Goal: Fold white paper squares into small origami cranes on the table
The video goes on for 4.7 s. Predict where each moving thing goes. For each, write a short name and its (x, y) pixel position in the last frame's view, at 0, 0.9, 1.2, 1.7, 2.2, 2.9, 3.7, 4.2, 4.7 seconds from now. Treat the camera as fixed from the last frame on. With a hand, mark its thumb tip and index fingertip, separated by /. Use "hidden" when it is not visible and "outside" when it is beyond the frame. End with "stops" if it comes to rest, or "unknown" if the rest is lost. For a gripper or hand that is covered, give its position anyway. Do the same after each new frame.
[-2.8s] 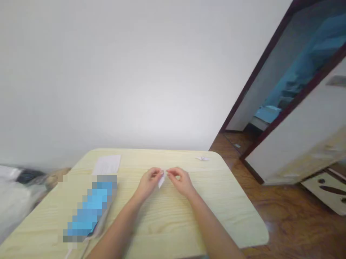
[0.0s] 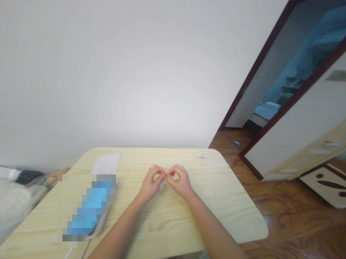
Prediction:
small white origami crane: (163, 182) (166, 171) (166, 171) (166, 169) (165, 170) (191, 153) stops
left hand: (166, 173)/(164, 177) (167, 173)/(167, 172) (164, 170)/(164, 174) (162, 169)/(162, 172) (162, 169)/(161, 171) (163, 170)/(161, 169) (162, 170)/(162, 169) (152, 167)/(154, 165) (89, 176)/(94, 170)
right hand: (169, 174)/(169, 177) (169, 168)/(168, 175) (170, 168)/(171, 175) (170, 167)/(169, 171) (169, 171)/(168, 170) (195, 155)/(194, 156) (194, 158)/(194, 157) (173, 164)/(172, 163) (128, 173)/(127, 172)

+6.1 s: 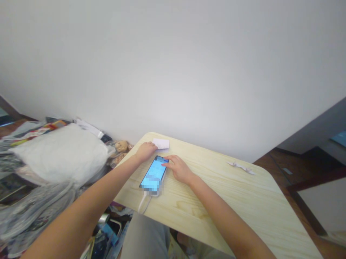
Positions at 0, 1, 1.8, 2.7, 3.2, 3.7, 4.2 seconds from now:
white paper square: (161, 144) (164, 146) (207, 157) (209, 173) (207, 173) (207, 178) (211, 173)
left hand: (155, 151)/(157, 150) (159, 150)/(157, 151) (202, 153)/(201, 155) (206, 173)/(202, 170) (205, 175)/(203, 170) (204, 178)/(204, 174) (205, 172)/(203, 165)
right hand: (172, 167)/(162, 166) (184, 164)/(175, 161) (220, 157)/(218, 153) (217, 175)/(216, 177) (212, 177)/(214, 172) (210, 177)/(212, 169) (216, 172)/(216, 164)

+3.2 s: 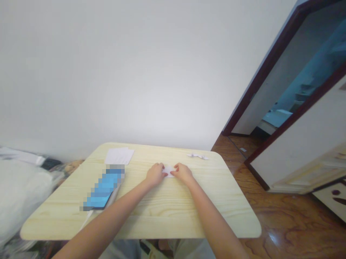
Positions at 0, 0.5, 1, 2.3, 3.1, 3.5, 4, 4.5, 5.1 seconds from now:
white paper square: (169, 170) (169, 176) (169, 170) (168, 167) (163, 170) (162, 167) stops
left hand: (166, 173)/(164, 169) (165, 176)/(165, 172) (162, 170)/(161, 164) (156, 165)/(158, 165) (160, 169)/(161, 170) (157, 167)/(158, 165) (157, 166)/(158, 167) stops
right hand: (172, 173)/(175, 168) (170, 173)/(172, 166) (172, 168)/(173, 160) (173, 162)/(174, 163) (166, 171)/(167, 164) (166, 168)/(167, 169) (167, 165)/(167, 166) (168, 164)/(168, 165) (171, 162)/(168, 166)

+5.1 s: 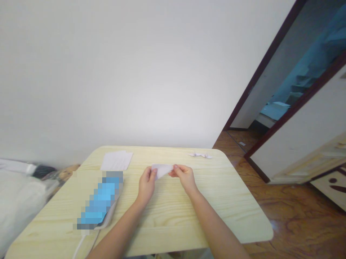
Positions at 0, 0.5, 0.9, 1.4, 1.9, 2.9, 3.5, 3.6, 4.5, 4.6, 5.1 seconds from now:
white paper square: (162, 170) (165, 168) (168, 161) (169, 174) (165, 180) (166, 184) (166, 183) (166, 183) (166, 187) (166, 188) (171, 184)
left hand: (156, 169)/(157, 170) (158, 169)/(158, 168) (160, 169)/(160, 169) (162, 172)/(160, 172) (164, 174)/(164, 173) (165, 175)/(166, 177) (165, 176)/(166, 178) (165, 176)/(166, 178) (164, 176)/(166, 178) (165, 176)/(166, 178) (168, 182)/(164, 190)
right hand: (174, 165)/(171, 169) (171, 167)/(172, 172) (175, 165)/(174, 167) (169, 173)/(169, 168) (170, 170)/(169, 164) (170, 170)/(170, 170) (172, 169)/(171, 170) (172, 169)/(171, 170) (166, 173)/(167, 176) (167, 173)/(167, 176) (172, 168)/(174, 172)

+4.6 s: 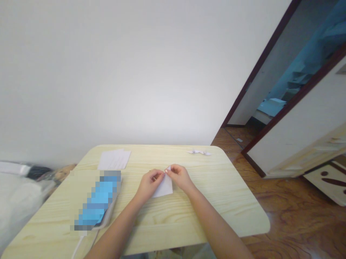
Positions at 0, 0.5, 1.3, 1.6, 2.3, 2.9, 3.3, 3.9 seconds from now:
white paper square: (165, 186) (170, 182) (174, 179) (173, 176) (172, 172) (165, 173) (165, 173) (163, 180)
left hand: (164, 174)/(165, 176) (167, 180)/(163, 188) (170, 183)/(164, 193) (168, 180)/(162, 189) (165, 178)/(164, 166) (161, 171)/(160, 174) (160, 171)/(159, 176) (161, 173)/(161, 171)
right hand: (166, 171)/(166, 174) (171, 166)/(172, 170) (172, 164)/(174, 166) (175, 161)/(176, 164) (176, 163)/(175, 163) (170, 166)/(169, 166) (170, 166)/(170, 166) (169, 172)/(168, 171)

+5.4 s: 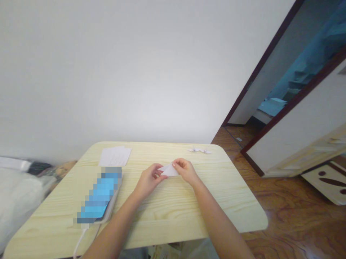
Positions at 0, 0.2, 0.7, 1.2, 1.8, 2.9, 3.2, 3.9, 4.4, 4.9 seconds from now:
left hand: (167, 176)/(163, 169) (163, 171)/(159, 161) (158, 166)/(157, 166) (159, 166)/(158, 167) (160, 168)/(161, 165) (161, 169)/(160, 170) stops
right hand: (172, 164)/(172, 165) (173, 165)/(172, 162) (171, 169)/(169, 169) (171, 171)/(167, 171) (173, 169)/(169, 170) (173, 169)/(173, 169) (172, 169)/(169, 168) (169, 171)/(170, 170) stops

